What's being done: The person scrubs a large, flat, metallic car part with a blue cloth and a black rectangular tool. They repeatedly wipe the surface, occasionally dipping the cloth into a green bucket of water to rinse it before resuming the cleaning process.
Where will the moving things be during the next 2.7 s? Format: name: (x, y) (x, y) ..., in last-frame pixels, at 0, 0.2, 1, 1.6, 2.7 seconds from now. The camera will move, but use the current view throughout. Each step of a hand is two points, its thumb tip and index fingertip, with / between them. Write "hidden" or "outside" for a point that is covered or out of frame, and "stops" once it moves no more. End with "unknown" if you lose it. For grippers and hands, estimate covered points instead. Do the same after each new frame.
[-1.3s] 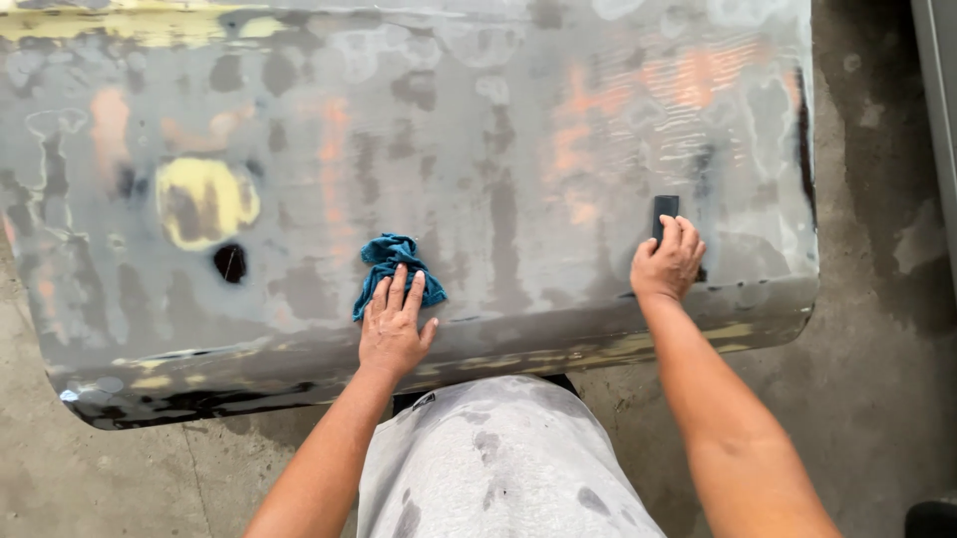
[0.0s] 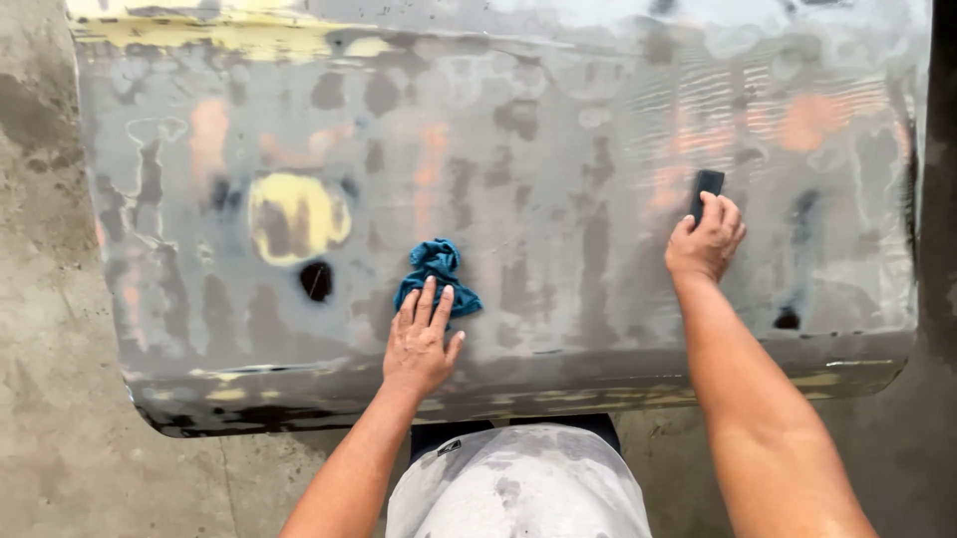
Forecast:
black rectangular sanding block: (706, 194) (548, 221) (537, 280) (631, 172) (477, 299)
crumpled blue cloth: (437, 278) (431, 282) (426, 282) (408, 287) (404, 289)
left hand: (458, 333)/(445, 285) (456, 340)/(446, 290) (456, 342)/(441, 288) (462, 333)/(425, 281) (463, 332)/(425, 279)
right hand: (691, 220)/(703, 196) (556, 250)/(545, 230) (546, 309)/(537, 291) (628, 201)/(632, 167) (512, 316)/(484, 293)

